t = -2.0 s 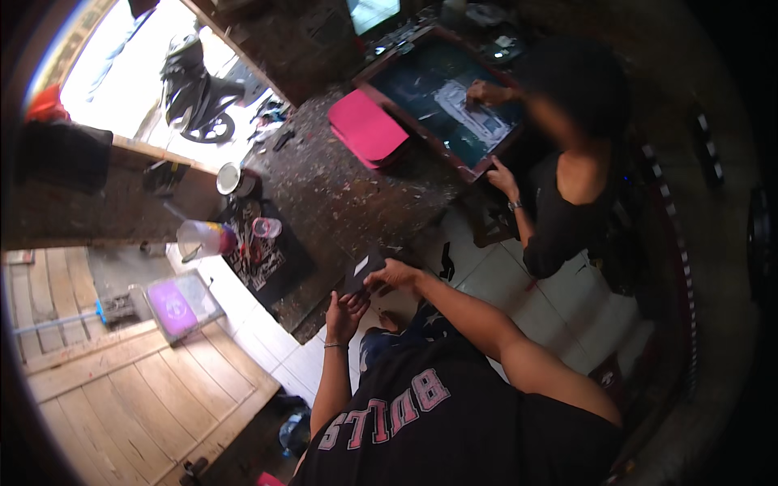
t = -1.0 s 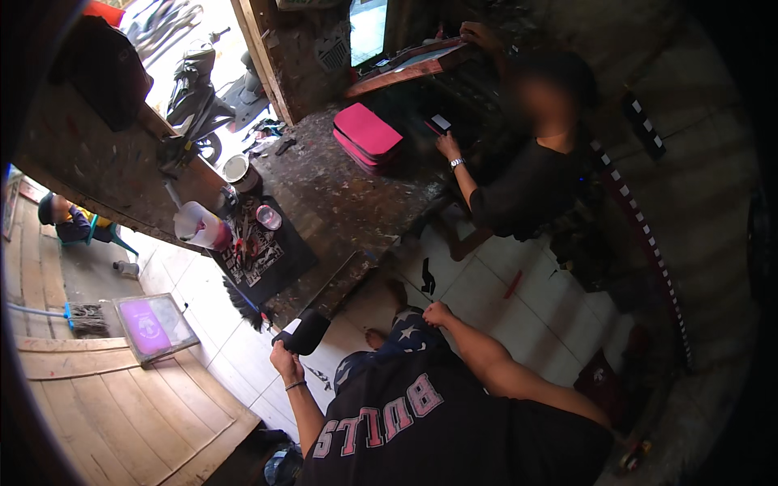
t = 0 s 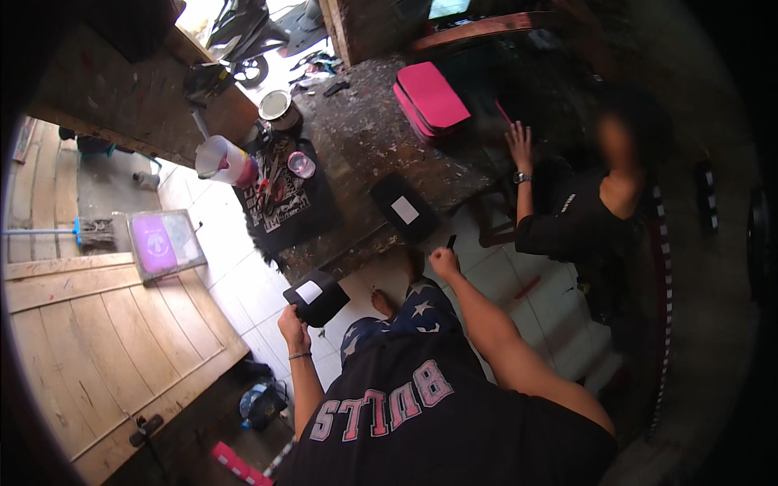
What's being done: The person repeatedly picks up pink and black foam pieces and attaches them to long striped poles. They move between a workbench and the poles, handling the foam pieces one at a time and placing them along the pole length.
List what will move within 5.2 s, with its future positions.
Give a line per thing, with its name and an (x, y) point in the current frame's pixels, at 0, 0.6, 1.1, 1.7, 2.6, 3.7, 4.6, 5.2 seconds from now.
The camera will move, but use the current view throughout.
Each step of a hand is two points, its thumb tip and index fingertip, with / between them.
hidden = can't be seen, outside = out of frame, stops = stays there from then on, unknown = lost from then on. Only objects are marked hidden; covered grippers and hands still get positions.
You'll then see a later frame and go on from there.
black foam piece with white patch: (316, 298) (325, 347) (358, 286) (554, 311) (648, 293) (656, 256) (719, 259) (711, 258)
black foam piece with white patch: (405, 209) (397, 217) (456, 256) (557, 351) (640, 324) (711, 238) stops
left hand: (293, 304)/(296, 309) (304, 361)/(308, 357) (343, 287)/(344, 282) (551, 312)/(559, 302) (651, 284)/(650, 281) (662, 253)/(659, 252) (678, 259)/(676, 256) (657, 268)/(655, 265)
right hand: (430, 255)/(433, 256) (411, 207)/(413, 206) (470, 245)/(473, 244) (566, 357)/(570, 353) (643, 332)/(643, 332) (711, 249)/(717, 248) (717, 275)/(719, 271) (707, 272)/(711, 272)

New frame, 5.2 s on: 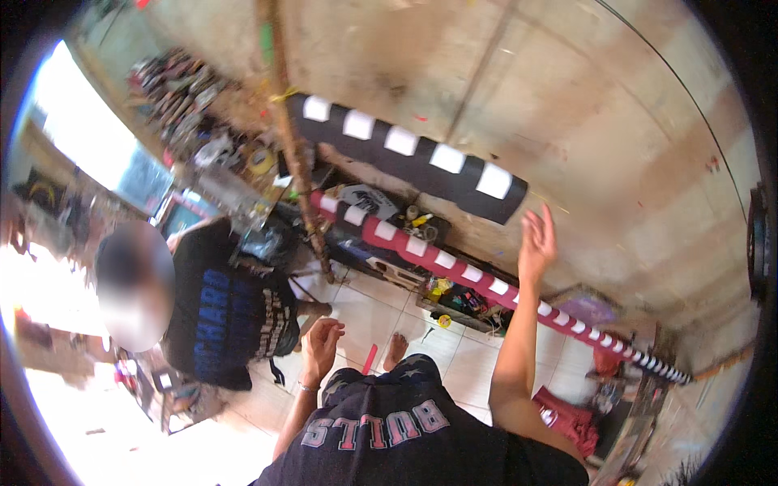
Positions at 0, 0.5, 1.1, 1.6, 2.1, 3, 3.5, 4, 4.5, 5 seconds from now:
black foam piece with white patch: (164, 379) (164, 379) (164, 379) (164, 378) (163, 435) (168, 449) (156, 414) (194, 436) (296, 453) (345, 389)
pink foam piece with white patch: hidden hidden (177, 282) (177, 282) (177, 282) (175, 365) (167, 396) (269, 468) outside (442, 400)
left hand: (336, 328)/(338, 323) (274, 422)/(272, 417) (258, 485)/(261, 483) outside (173, 436)/(176, 429) (164, 459)/(168, 454) (150, 416)/(151, 415) (186, 424)/(185, 419) (285, 438)/(286, 434) (330, 378)/(330, 375)
right hand: (528, 220)/(545, 206) (374, 387)/(375, 384) (230, 400)/(235, 402) (184, 379)/(186, 381) (175, 448)/(182, 448) (190, 353)/(191, 350) (182, 384)/(181, 382) (292, 461)/(296, 456) (386, 483)/(388, 479) (464, 405)/(463, 404)

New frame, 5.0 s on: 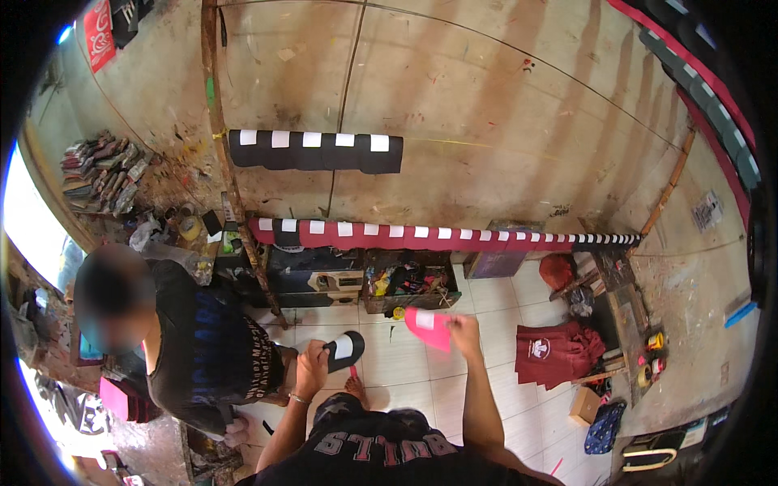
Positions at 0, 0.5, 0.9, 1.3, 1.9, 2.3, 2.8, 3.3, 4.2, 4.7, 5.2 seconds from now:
black foam piece with white patch: (344, 349) (338, 291) (370, 286) (422, 234) (441, 160) stops
pink foam piece with white patch: (429, 326) (413, 144) (405, 159) stops
pink foam piece with white patch: hidden hidden hidden (167, 469) (167, 469) (167, 469) (167, 469) (167, 469) (171, 472) outside outside
left hand: (326, 351)/(324, 348) (324, 301)/(318, 299) (357, 293)/(354, 296) (403, 239)/(400, 238) (386, 269)/(386, 271) (370, 304)/(367, 306) (305, 441)/(304, 440) outside outside outside outside
right hand: (449, 324)/(448, 324) (432, 148)/(431, 136) (437, 178)/(444, 164) (436, 221)/(429, 216) (454, 154)/(454, 139) (465, 157)/(466, 147) (373, 371)/(373, 367) (289, 447)/(288, 445) (187, 450)/(185, 447) outside outside

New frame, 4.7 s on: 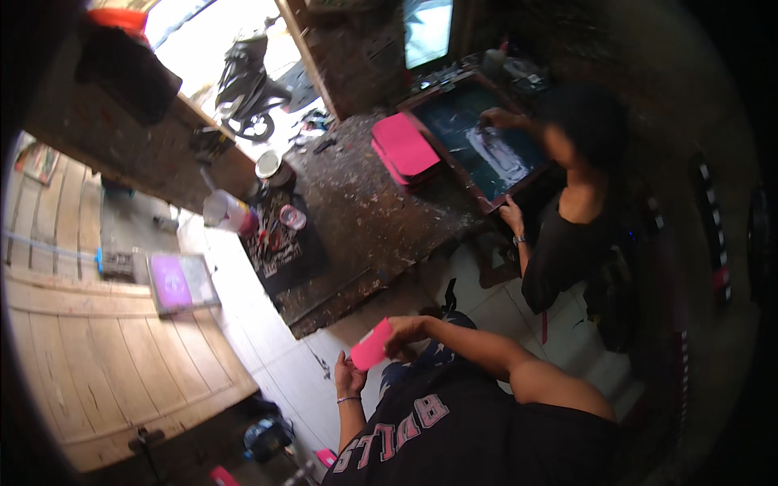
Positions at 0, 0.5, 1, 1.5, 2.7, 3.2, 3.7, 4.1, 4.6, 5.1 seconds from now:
pink foam piece with white patch: (372, 345) (329, 335) (289, 329) (284, 330) (320, 383) (338, 329) (507, 342) (605, 354) (640, 331) (661, 300)
pink foam piece with white patch: hidden hidden (454, 211) (454, 211) (367, 221) (445, 290) (594, 393) (628, 416) (695, 372) (727, 317)
left hand: (341, 350)/(359, 343) (307, 327)/(312, 319) (274, 333)/(277, 324) (264, 329)/(266, 322) (302, 400)/(302, 395) (324, 340)/(312, 329) (500, 350)/(498, 344) (611, 354)/(611, 352) (652, 325)/(651, 323) (673, 303)/(672, 301)
right hand: (387, 351)/(382, 350) (353, 358)/(349, 349) (438, 340)/(438, 343) (436, 321)/(433, 325) (376, 248)/(377, 245) (436, 284)/(438, 278) (574, 371)/(577, 364) (611, 410)/(611, 408) (684, 377)/(684, 376) (727, 322)/(731, 317)

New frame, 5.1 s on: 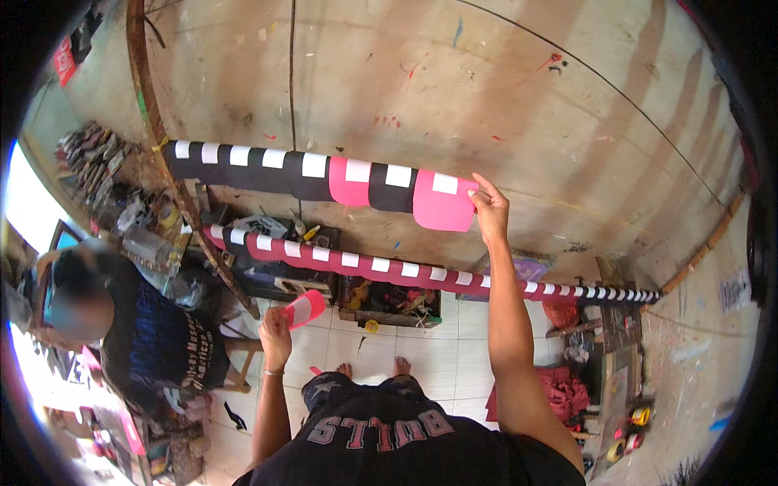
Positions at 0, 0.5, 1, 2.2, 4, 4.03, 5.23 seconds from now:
pink foam piece with white patch: (304, 309) (373, 321) (453, 282) (476, 207) stops
pink foam piece with white patch: (131, 431) (131, 431) (131, 431) (131, 431) (109, 456) (105, 460) hidden
left hand: (285, 316)/(284, 314) (356, 331)/(356, 331) (406, 303)/(404, 300) (335, 433)/(338, 432) outside outside unknown
right hand: (469, 194)/(472, 177) (438, 279)/(445, 247) (476, 272)/(471, 267) (445, 328)/(441, 321) (160, 456)/(162, 459) (156, 460)/(158, 464) outside

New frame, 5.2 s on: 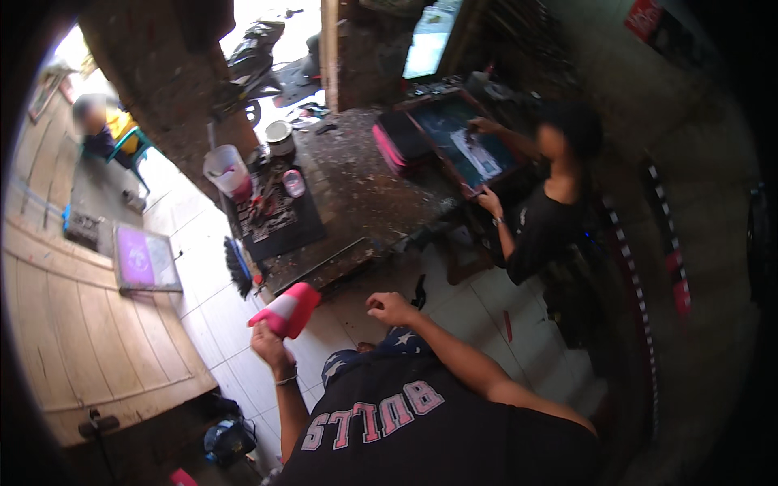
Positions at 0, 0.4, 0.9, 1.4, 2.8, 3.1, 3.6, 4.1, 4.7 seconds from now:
pink foam piece with white patch: (287, 310) (252, 314) (269, 301) (282, 306) (323, 276) (366, 259) (524, 315) (635, 387) (678, 349)
pink foam piece with white patch: hidden hidden (449, 177) (449, 177) (417, 124) (554, 157) (627, 383) (605, 441) (647, 391)
left hand: (261, 319)/(269, 315) (237, 329)/(238, 320) (245, 322)/(246, 313) (259, 324)/(260, 315) (275, 347)/(269, 350) (310, 293)/(302, 288) (464, 299)/(464, 293) (583, 357)/(583, 356) (637, 334)/(636, 333)
right hand: (372, 313)/(371, 305) (442, 336)/(445, 334) (432, 330)/(431, 328) (431, 330)/(430, 331) (376, 226)/(379, 223) (428, 245)/(426, 241) (518, 362)/(518, 356) (560, 444)/(558, 443) (615, 403)/(615, 402)

